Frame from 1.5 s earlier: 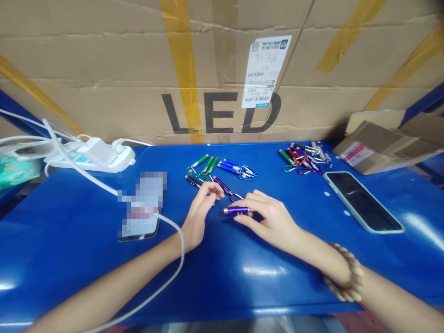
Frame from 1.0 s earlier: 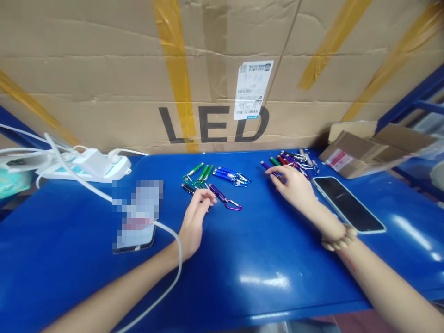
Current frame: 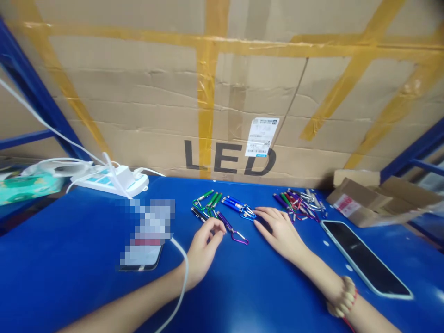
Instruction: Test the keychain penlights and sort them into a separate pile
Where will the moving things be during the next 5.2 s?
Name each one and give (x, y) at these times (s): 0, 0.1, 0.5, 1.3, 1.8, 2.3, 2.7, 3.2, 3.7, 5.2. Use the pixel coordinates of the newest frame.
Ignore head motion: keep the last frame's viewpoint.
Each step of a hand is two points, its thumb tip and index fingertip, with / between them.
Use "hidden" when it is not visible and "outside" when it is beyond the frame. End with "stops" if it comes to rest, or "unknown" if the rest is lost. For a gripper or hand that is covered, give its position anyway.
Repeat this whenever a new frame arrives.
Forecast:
blue keychain penlight: (236, 203) (236, 203) (252, 211) (258, 236) (260, 253) (261, 256) (261, 256) (258, 252) (264, 260) (261, 262)
left hand: (224, 230)/(224, 234) (223, 231)/(224, 236) (232, 247)/(235, 255) (251, 240)/(251, 234) (256, 256)/(263, 253) (256, 260)/(262, 253) (256, 259)/(263, 253) (252, 251)/(259, 248) (257, 262)/(259, 261) (248, 241)/(258, 250)
right hand: (256, 220)/(251, 213) (257, 219)/(253, 216) (271, 223)/(272, 227) (277, 225)/(276, 229) (259, 265)/(254, 262) (259, 261)/(256, 261) (260, 258)/(251, 257) (257, 256)/(248, 254) (258, 264)/(245, 256) (259, 271)/(253, 274)

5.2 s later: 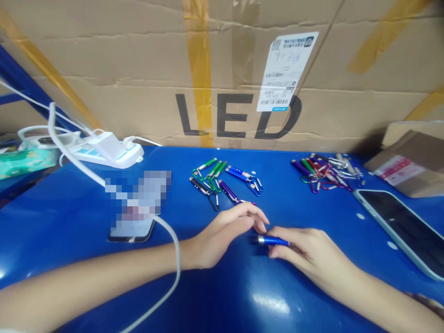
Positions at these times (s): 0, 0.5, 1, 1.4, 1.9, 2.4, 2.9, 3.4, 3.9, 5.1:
blue keychain penlight: (272, 240) (276, 237) (279, 240) (275, 243) (276, 245) (276, 244) (277, 247) (275, 242) (277, 247) (303, 171)
left hand: (254, 215)/(268, 225) (256, 213)/(266, 229) (257, 214)/(265, 232) (258, 214)/(267, 231) (256, 215)/(265, 232) (256, 214)/(266, 231) (257, 214)/(267, 232) (257, 214)/(266, 231) (258, 215)/(268, 233) (251, 218)/(256, 229)
right hand: (268, 250)/(260, 249) (265, 242)/(259, 243) (264, 249)/(257, 241) (265, 254)/(256, 243) (263, 252)/(259, 246) (265, 255)/(257, 245) (264, 258)/(258, 248) (266, 250)/(257, 246) (264, 257)/(259, 249) (297, 188)/(302, 177)

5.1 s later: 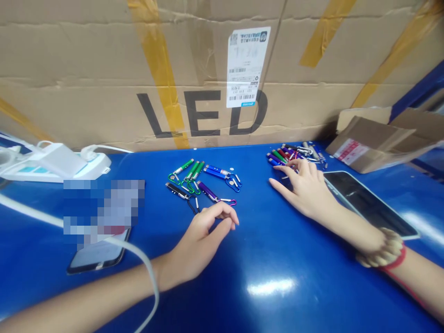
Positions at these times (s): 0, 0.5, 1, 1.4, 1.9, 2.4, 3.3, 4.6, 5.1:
blue keychain penlight: (218, 170) (218, 170) (243, 186) (236, 183) (241, 187) (242, 196) (244, 207) (241, 206) (246, 212)
left hand: (230, 217)/(235, 228) (232, 224)/(238, 241) (233, 226)/(239, 243) (234, 226)/(240, 245) (235, 228)/(242, 247) (235, 228)/(241, 247) (205, 214)/(188, 229) (202, 214)/(192, 218) (205, 202)/(200, 211)
right hand: (272, 179)/(276, 168) (246, 208)/(239, 185) (255, 195)/(263, 198) (247, 215)/(237, 191) (247, 219)/(239, 197) (254, 213)/(251, 213) (261, 225)/(254, 227) (257, 230)/(255, 232) (252, 224)/(257, 218)

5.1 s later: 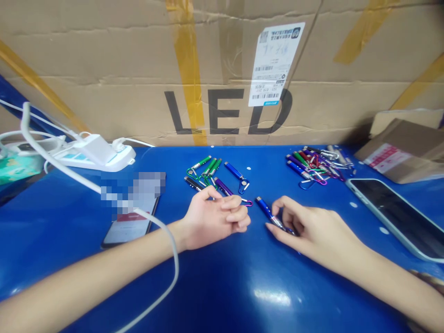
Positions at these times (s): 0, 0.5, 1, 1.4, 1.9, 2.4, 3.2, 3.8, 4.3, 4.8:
blue keychain penlight: (266, 210) (272, 212) (276, 209) (277, 232) (257, 285) (258, 279) (275, 225) (259, 231) (255, 232) (269, 218)
left hand: (226, 196)/(220, 204) (228, 190)/(246, 200) (230, 190)/(247, 198) (232, 192)/(256, 198) (236, 193)/(261, 202) (236, 190)/(261, 202) (239, 197)/(260, 202) (238, 196)/(253, 200) (239, 199)/(255, 203) (241, 199)/(257, 203)
right hand: (270, 223)/(275, 218) (279, 222)/(285, 225) (279, 217)/(289, 228) (277, 238)/(269, 240) (261, 275)/(246, 269) (262, 273)/(248, 263) (269, 231)/(260, 220) (269, 238)/(253, 227) (268, 238)/(257, 228) (270, 228)/(255, 210)

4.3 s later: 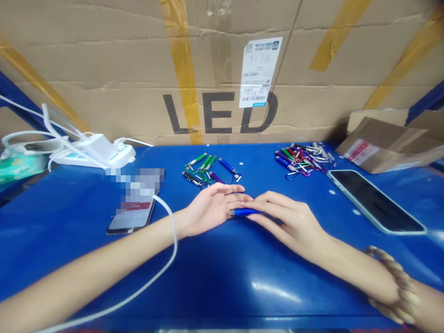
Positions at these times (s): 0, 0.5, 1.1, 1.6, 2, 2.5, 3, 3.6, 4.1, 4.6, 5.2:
blue keychain penlight: (243, 212) (255, 201) (253, 218) (250, 214) (257, 213) (258, 215) (259, 209) (255, 212) (257, 216) stops
left hand: (230, 187)/(244, 189) (232, 187)/(245, 189) (226, 179)/(246, 187) (220, 177)/(249, 187) (221, 179)/(250, 188) (224, 181)/(251, 191) (222, 179)/(248, 189) (225, 179)/(249, 189) stops
right hand: (254, 216)/(245, 210) (255, 208)/(244, 195) (251, 225)/(243, 215) (250, 216)/(243, 210) (247, 216)/(249, 215) (247, 219)/(249, 216) (250, 214)/(249, 210) (249, 216)/(246, 213) (248, 220)/(246, 216) stops

